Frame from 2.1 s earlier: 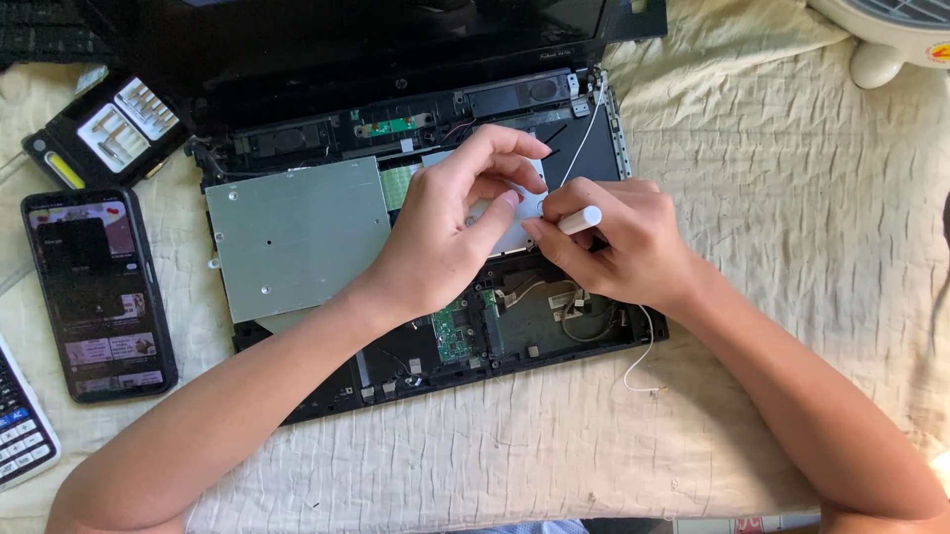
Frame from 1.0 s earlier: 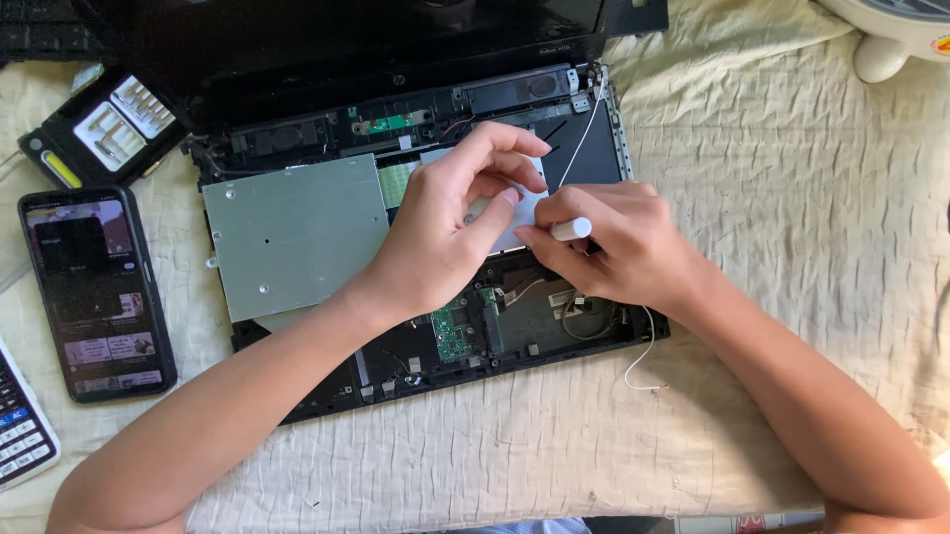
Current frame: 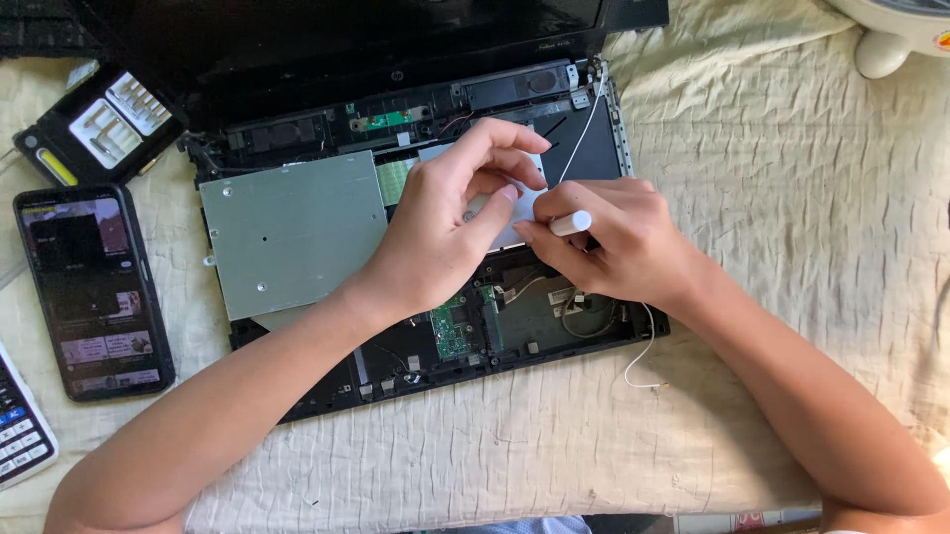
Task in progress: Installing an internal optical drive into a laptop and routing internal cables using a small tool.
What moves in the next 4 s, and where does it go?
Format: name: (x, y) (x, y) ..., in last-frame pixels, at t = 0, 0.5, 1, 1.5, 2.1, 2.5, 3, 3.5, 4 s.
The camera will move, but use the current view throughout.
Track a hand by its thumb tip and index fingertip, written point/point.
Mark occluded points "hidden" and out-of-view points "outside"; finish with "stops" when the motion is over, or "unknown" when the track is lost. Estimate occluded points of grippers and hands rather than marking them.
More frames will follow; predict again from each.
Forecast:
silver optical drive with extended tray: (361, 225) (361, 225) (381, 225) (392, 228) (414, 256) (426, 251) (413, 279) (344, 241) (395, 213)
white precision screwdriver: (566, 225) (583, 212) (594, 195) (617, 178) (615, 172) (623, 165) (819, 101) (904, 41) (771, 120)
left hand: (514, 190)/(543, 153) (484, 172)/(511, 121) (366, 301)/(325, 135) (378, 304)/(351, 155) (407, 333)/(377, 189) (426, 315)/(381, 215) (397, 238)/(343, 230) (281, 311)/(295, 209) (424, 259)/(403, 340)
right hand: (525, 225)/(550, 225) (545, 211)/(564, 221) (561, 186)/(571, 206) (587, 162)/(593, 188) (585, 155)/(595, 196) (593, 147)/(603, 179) outside/(830, 45) outside/(881, 36) (801, 33)/(736, 125)

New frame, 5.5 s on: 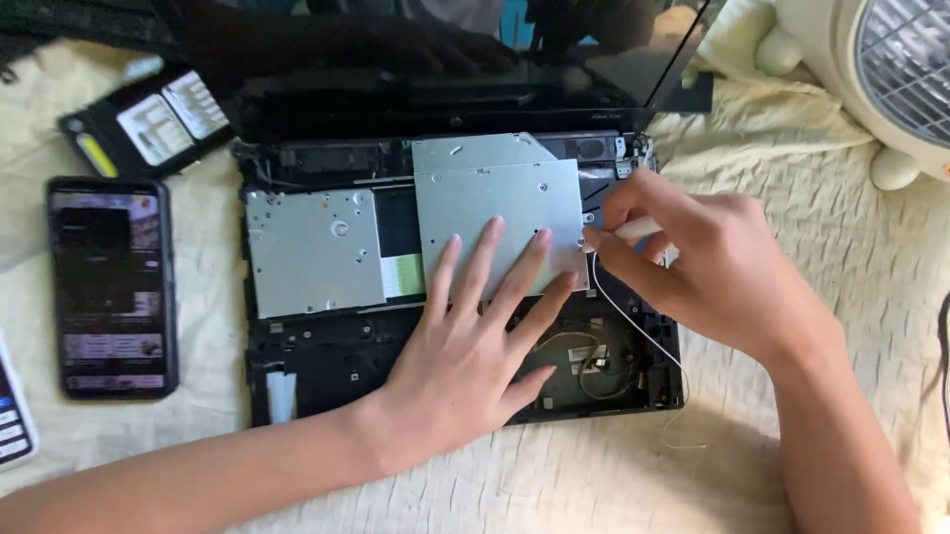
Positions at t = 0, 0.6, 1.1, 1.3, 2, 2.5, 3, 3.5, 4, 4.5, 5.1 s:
right hand: (599, 241)/(615, 233) (602, 238)/(627, 230) (594, 224)/(621, 215) (593, 223)/(622, 217) (616, 227)/(617, 213) (626, 214)/(624, 206) (626, 226)/(621, 214) (609, 223)/(607, 213) (599, 236)/(595, 197) (611, 228)/(591, 179) (606, 242)/(599, 204)

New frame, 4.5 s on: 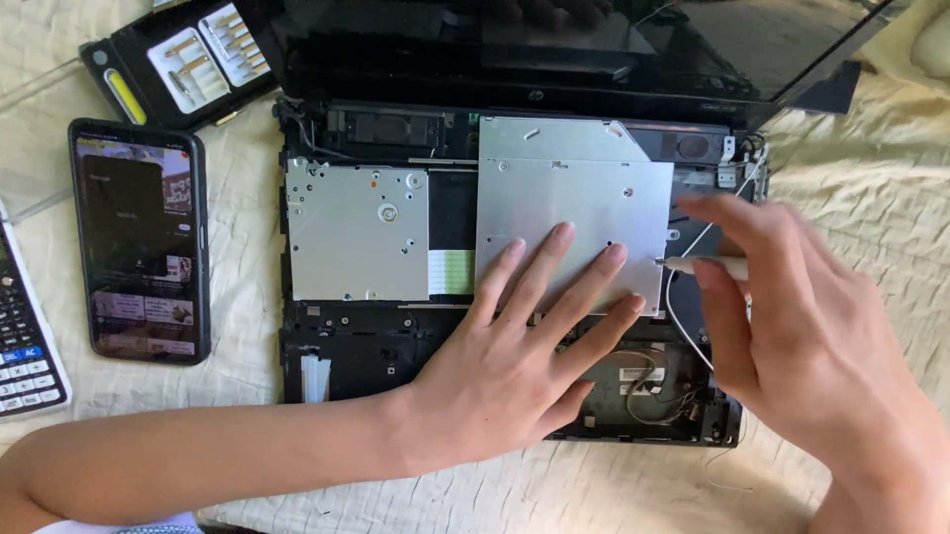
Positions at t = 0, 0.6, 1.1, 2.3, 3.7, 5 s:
white precision screwdriver: (724, 267) (724, 270) (735, 269) (735, 269) (724, 319) (830, 363)
left hand: (594, 388)/(642, 298) (593, 384)/(643, 299) (596, 381)/(658, 320) (600, 380)/(663, 323) (597, 381)/(668, 328) (591, 336)/(628, 302)
right hand: (711, 263)/(701, 201) (699, 275)/(700, 229) (703, 246)/(707, 219) (698, 264)/(702, 230) (690, 315)/(687, 285) (784, 319)/(782, 303)

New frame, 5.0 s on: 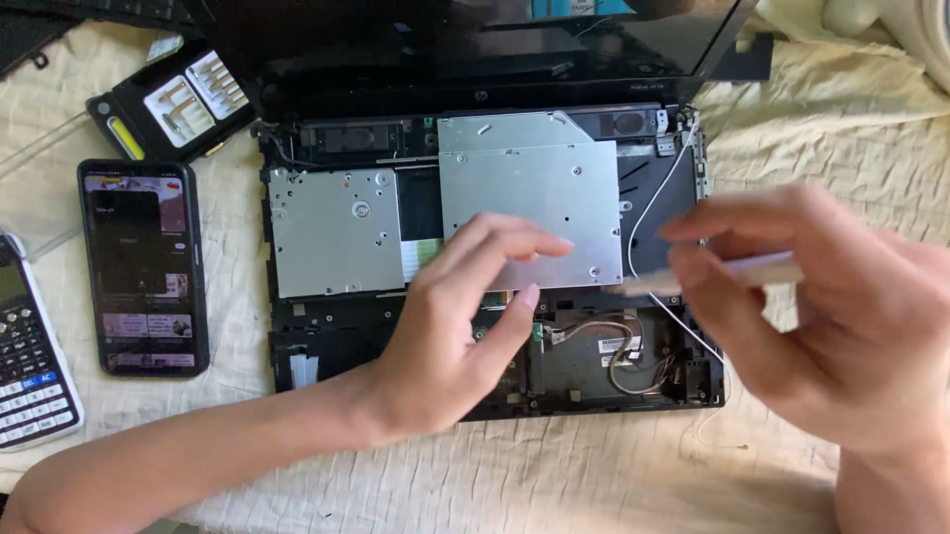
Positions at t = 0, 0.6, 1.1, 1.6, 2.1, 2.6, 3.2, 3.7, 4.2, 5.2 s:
white precision screwdriver: (735, 273) (679, 291) (674, 300) (673, 311) (597, 311) (586, 311) (637, 308) (631, 299) (630, 289) (654, 266)
left hand: (534, 289)/(563, 254) (570, 330)/(582, 303) (563, 320)/(568, 306) (548, 319)/(561, 302) (538, 311)/(557, 298) (519, 309)/(545, 290) (524, 302)/(532, 289) (517, 300)/(529, 282) (531, 313)/(532, 293) (556, 319)/(539, 241)
right hand: (691, 241)/(687, 228) (637, 269)/(631, 264) (628, 277)/(617, 275) (640, 284)/(638, 279) (624, 308)/(622, 294) (611, 329)/(613, 299) (612, 324)/(623, 281) (614, 322)/(606, 280) (621, 284)/(596, 296) (655, 245)/(649, 246)

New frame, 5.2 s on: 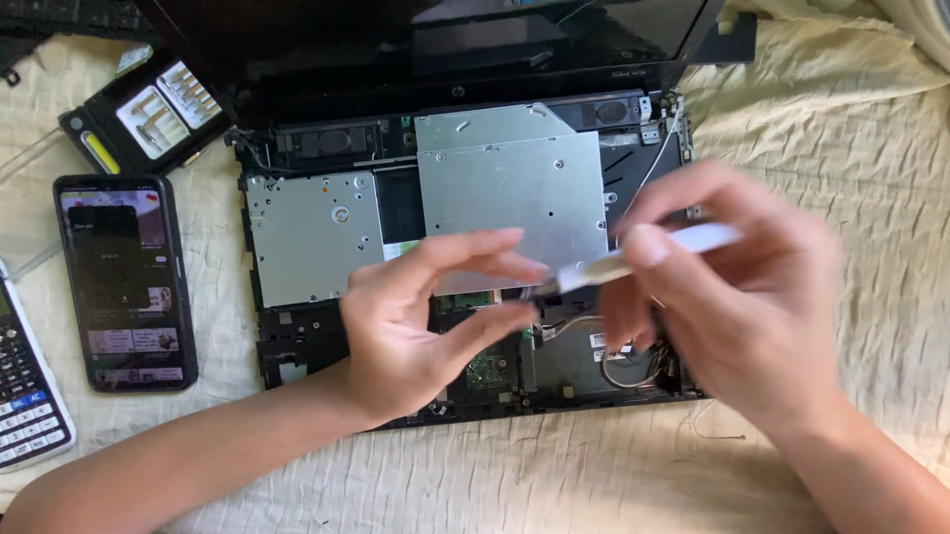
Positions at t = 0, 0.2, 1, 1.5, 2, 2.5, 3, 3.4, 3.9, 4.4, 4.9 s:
white precision screwdriver: (631, 261) (716, 270) (631, 266) (629, 262) (622, 265) (615, 268) (593, 278) (602, 273) (613, 267) (620, 250) (617, 268)
left hand: (536, 319)/(514, 240) (546, 308)/(552, 302) (542, 302)/(563, 279) (537, 302)/(564, 278) (535, 301)/(558, 278) (531, 302)/(562, 277) (605, 295)/(584, 257) (595, 254)/(606, 249) (606, 272)/(628, 248) (603, 265)/(603, 252) (595, 263)/(612, 259)
right hand: (631, 240)/(625, 241) (643, 259)/(688, 248) (579, 268)/(618, 267) (580, 265)/(619, 264) (568, 254)/(602, 270) (574, 275)/(649, 299) (553, 308)/(574, 207) (674, 265)/(633, 229) (698, 226)/(679, 275) (560, 282)/(697, 309) (625, 258)/(642, 257)

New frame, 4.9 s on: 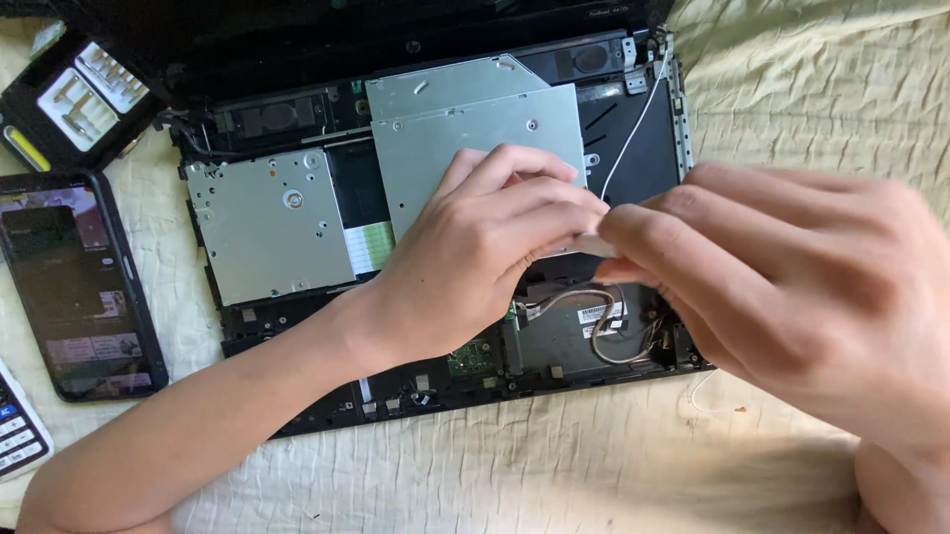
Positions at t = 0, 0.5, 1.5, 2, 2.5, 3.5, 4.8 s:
white precision screwdriver: (594, 245) (608, 244) (599, 247) hidden hidden (587, 245) (830, 142)
left hand: (575, 236)/(595, 230) (591, 254)/(594, 240) (596, 271)/(582, 242) (581, 235)/(585, 242) (593, 255)/(571, 240) (571, 234)/(574, 252) (511, 297)/(485, 103)
right hand: (602, 233)/(623, 230) (560, 228)/(704, 308) (528, 236)/(680, 290) (610, 233)/(629, 235) (605, 196)/(662, 280) (593, 242)/(660, 282) (841, 122)/(891, 169)

